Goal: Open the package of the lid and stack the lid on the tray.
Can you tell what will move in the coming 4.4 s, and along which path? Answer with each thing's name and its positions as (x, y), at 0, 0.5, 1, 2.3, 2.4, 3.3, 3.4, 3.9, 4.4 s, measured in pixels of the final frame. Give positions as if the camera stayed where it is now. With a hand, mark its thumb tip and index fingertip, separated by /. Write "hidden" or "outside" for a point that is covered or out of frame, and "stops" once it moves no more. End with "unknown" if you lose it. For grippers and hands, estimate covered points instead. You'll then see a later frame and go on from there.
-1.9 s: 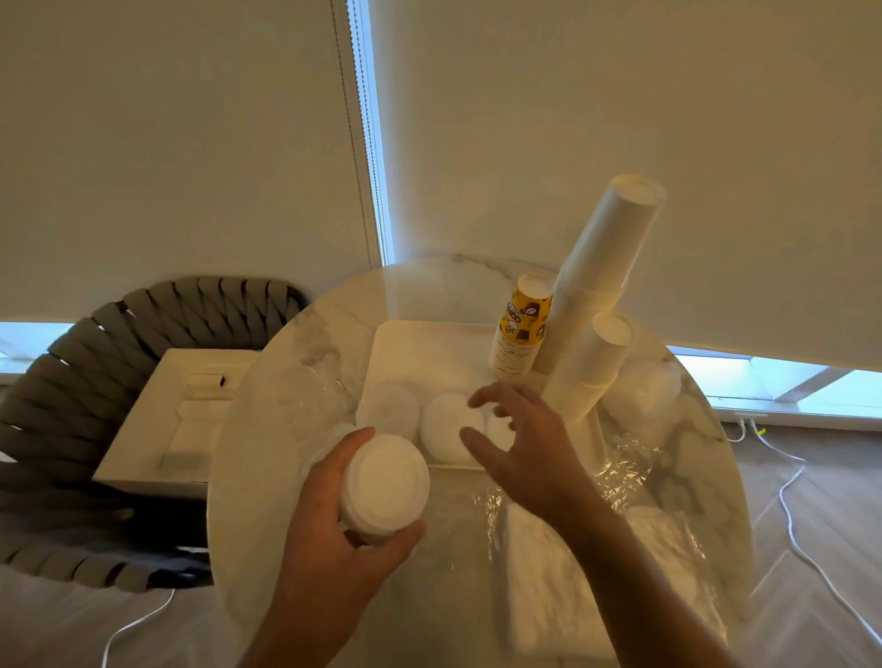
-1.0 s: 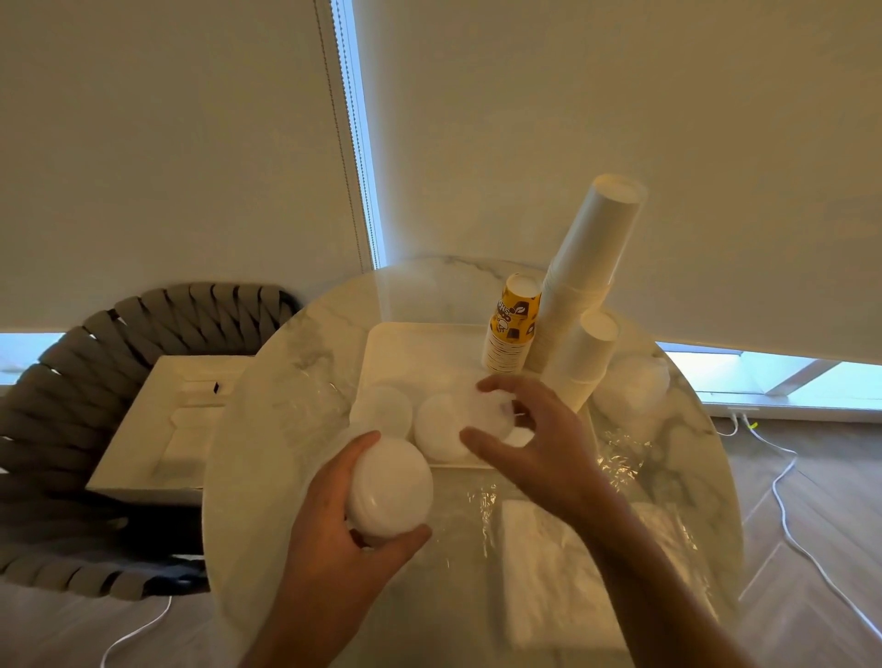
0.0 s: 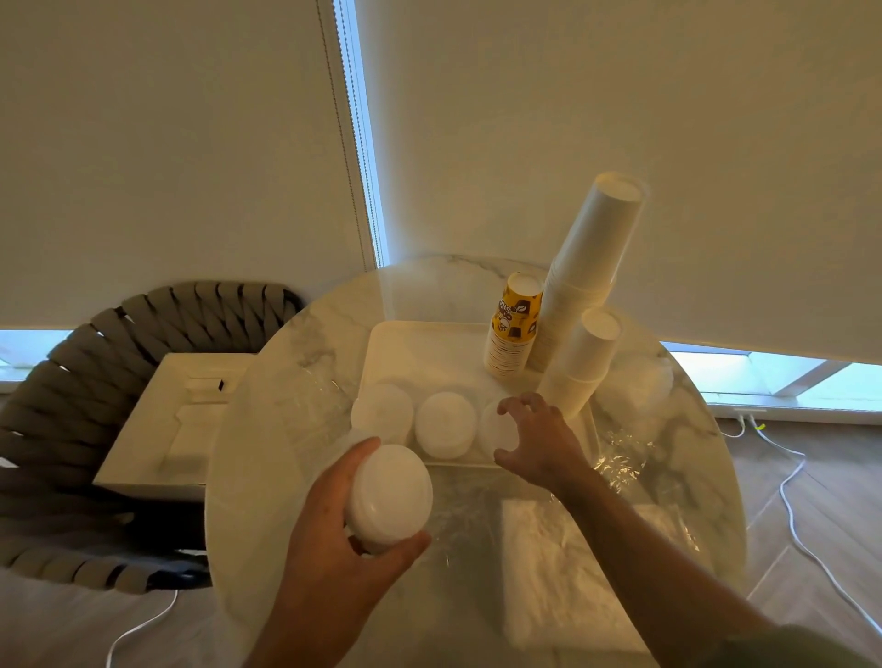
translucent plastic lid: (393, 492) (392, 487) (406, 481) (502, 426) (502, 427) (501, 418) (501, 418) hidden hidden
translucent plastic lid: hidden hidden hidden (390, 493) (391, 493) (395, 476) (400, 479) (505, 405) (500, 421)
stack of translucent plastic lids: (389, 499) (390, 494) (393, 489) (387, 498) (388, 498) (380, 486) stops
left hand: (435, 565)/(387, 448) (433, 554)/(387, 447) (432, 527)/(390, 435) (438, 555)/(391, 453) (437, 553)/(390, 454) (434, 530)/(380, 432) (430, 536)/(382, 433) stops
right hand: (493, 453)/(501, 408) (458, 429)/(464, 395) (378, 529)/(400, 448) (491, 450)/(500, 408) (490, 448)/(501, 403) (380, 515)/(390, 449) (389, 506)/(394, 446) (486, 427)/(505, 386) (487, 446)/(501, 401)

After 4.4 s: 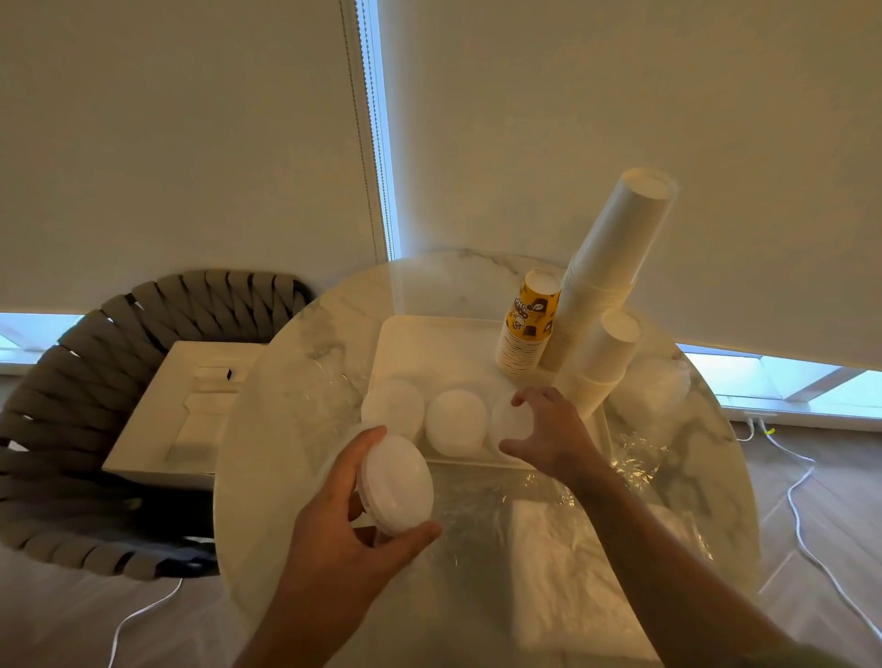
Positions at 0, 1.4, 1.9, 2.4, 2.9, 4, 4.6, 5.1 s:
translucent plastic lid: (398, 482) (401, 463) (410, 447) (516, 420) (519, 417) (519, 417) hidden hidden
stack of translucent plastic lids: (393, 486) (388, 471) (387, 471) (385, 482) (387, 482) (402, 477) (441, 428) (517, 418)
clear plastic lid bag: (349, 455) (352, 444) (346, 443) (345, 446) (346, 445) (363, 453) (379, 477) (372, 476)
left hand: (444, 543)/(395, 437) (444, 513)/(391, 415) (439, 527)/(387, 415) (430, 533)/(386, 436) (432, 534)/(389, 431) (443, 513)/(390, 422) (440, 530)/(384, 419) (397, 534)/(375, 484)
right hand: (499, 446)/(514, 401) (388, 487)/(401, 421) (408, 459)/(412, 407) (500, 438)/(517, 393) (489, 427)/(511, 385) (380, 517)/(400, 447) (426, 460)/(439, 410) (501, 442)/(518, 404)

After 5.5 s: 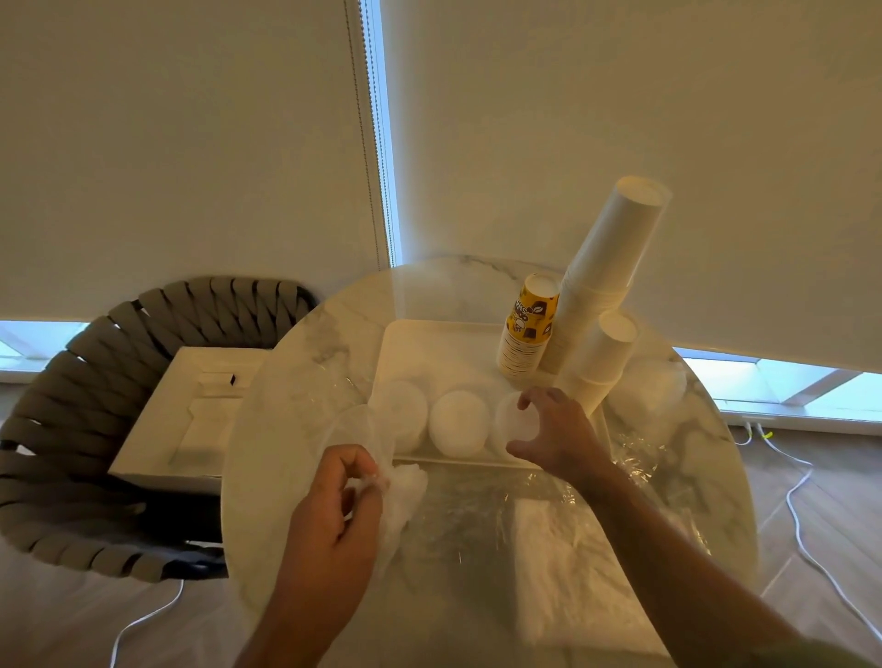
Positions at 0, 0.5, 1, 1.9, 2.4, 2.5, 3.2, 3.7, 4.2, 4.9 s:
clear plastic lid bag: (379, 482) (386, 491) (379, 464) (343, 432) (334, 444) (329, 444) (344, 380) (367, 363) (368, 363) (364, 434)
left hand: (375, 485)/(380, 483) (346, 439)/(363, 444) (337, 435)/(351, 455) (225, 409)/(237, 379) (217, 433)/(215, 386) (213, 428)/(216, 389) (170, 342)/(211, 291) (232, 460)/(257, 334) (224, 482)/(243, 314) (223, 439)/(260, 350)
right hand: (506, 450)/(521, 406) (424, 506)/(413, 445) (421, 438)/(425, 424) (439, 473)/(446, 333) (447, 448)/(460, 310) (457, 435)/(452, 331) (479, 445)/(476, 350) (500, 473)/(502, 315) (477, 454)/(505, 297) (485, 452)/(486, 321)

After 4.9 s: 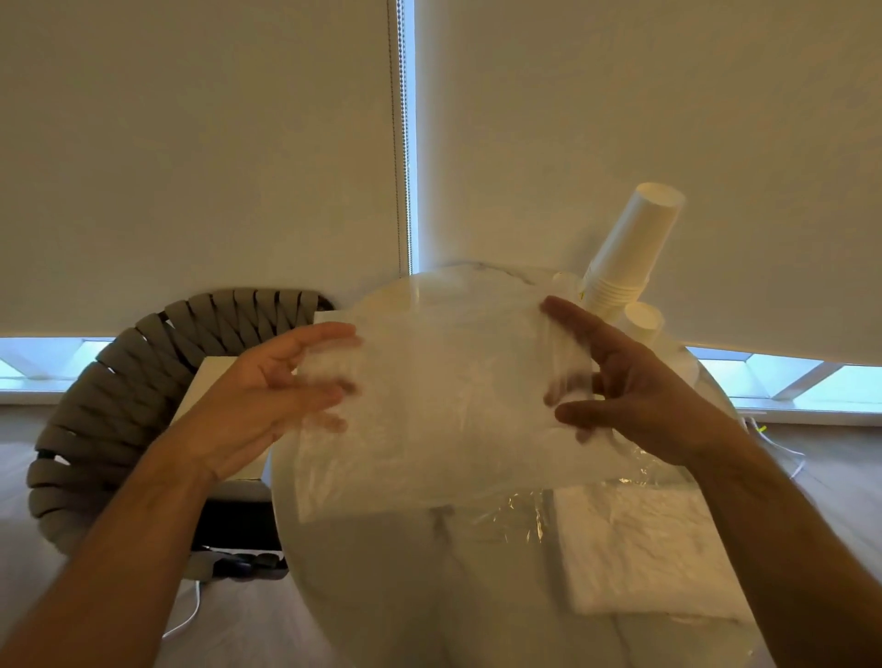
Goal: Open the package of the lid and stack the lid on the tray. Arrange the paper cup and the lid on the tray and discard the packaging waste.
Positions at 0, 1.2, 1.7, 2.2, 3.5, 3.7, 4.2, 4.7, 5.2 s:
clear plastic lid bag: (444, 409) (427, 525) (416, 534) (438, 542) stops
plastic bag of lids: (667, 380) (667, 380) (667, 380) (667, 380) (667, 380) (665, 376) (672, 391) (640, 423) (632, 387)
left hand: (347, 405)/(356, 334) (352, 559)/(359, 438) (358, 539)/(357, 457) (389, 598)/(414, 484) (493, 585)/(498, 530) (504, 608)/(507, 533) (512, 610)/(507, 531) (576, 423)/(537, 381) (555, 411)/(535, 415)
right hand: (559, 417)/(552, 303) (509, 549)/(499, 451) (473, 560)/(469, 492) (494, 599)/(470, 490) (651, 413)/(677, 382) (641, 401)/(670, 354) (664, 392)/(693, 359) (668, 441)/(649, 380) (671, 395)/(664, 346)

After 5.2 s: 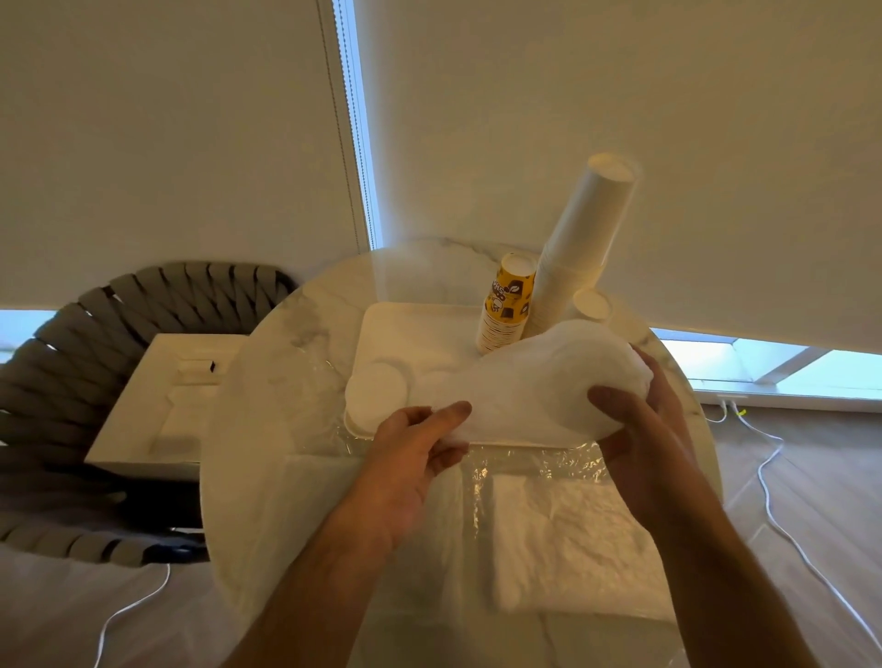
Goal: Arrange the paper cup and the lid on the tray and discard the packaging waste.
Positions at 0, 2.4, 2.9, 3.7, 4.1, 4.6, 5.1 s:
plastic bag of lids: (558, 386) (519, 386) (466, 404) (417, 400) (425, 426) (409, 425) (386, 427)
left hand: (470, 410)/(454, 413) (450, 463)/(475, 405) unknown

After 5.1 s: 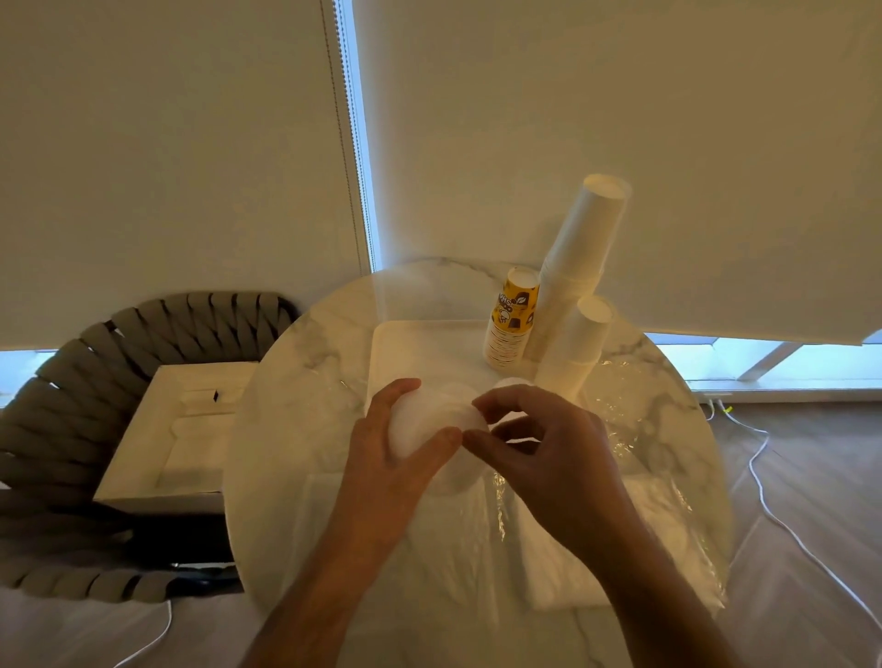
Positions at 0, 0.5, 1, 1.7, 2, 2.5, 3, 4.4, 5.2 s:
plastic bag of lids: (431, 430) (413, 467) (451, 462) (528, 445) (542, 441) (549, 442) (508, 443) (495, 439) (497, 437)
translucent plastic lid: hidden (516, 424) (573, 423) (608, 407) (608, 407) hidden hidden hidden hidden
translucent plastic lid: hidden hidden hidden hidden hidden (585, 435) (590, 407) (598, 396) (598, 396)
left hand: (457, 425)/(418, 373) (416, 461)/(407, 407) (443, 456)/(438, 411) (535, 445)/(501, 402) (539, 421)/(513, 391) (555, 429)/(535, 393) (505, 440)/(498, 407) (505, 425)/(490, 399) (500, 431)/(498, 398)
right hand: (464, 435)/(469, 404) (551, 425)/(566, 409) (569, 446)/(573, 421) (580, 407)/(574, 387) (559, 490)/(545, 410) (581, 464)/(561, 411) (574, 419)/(584, 396) (498, 491)/(496, 422) (539, 450)/(524, 415)

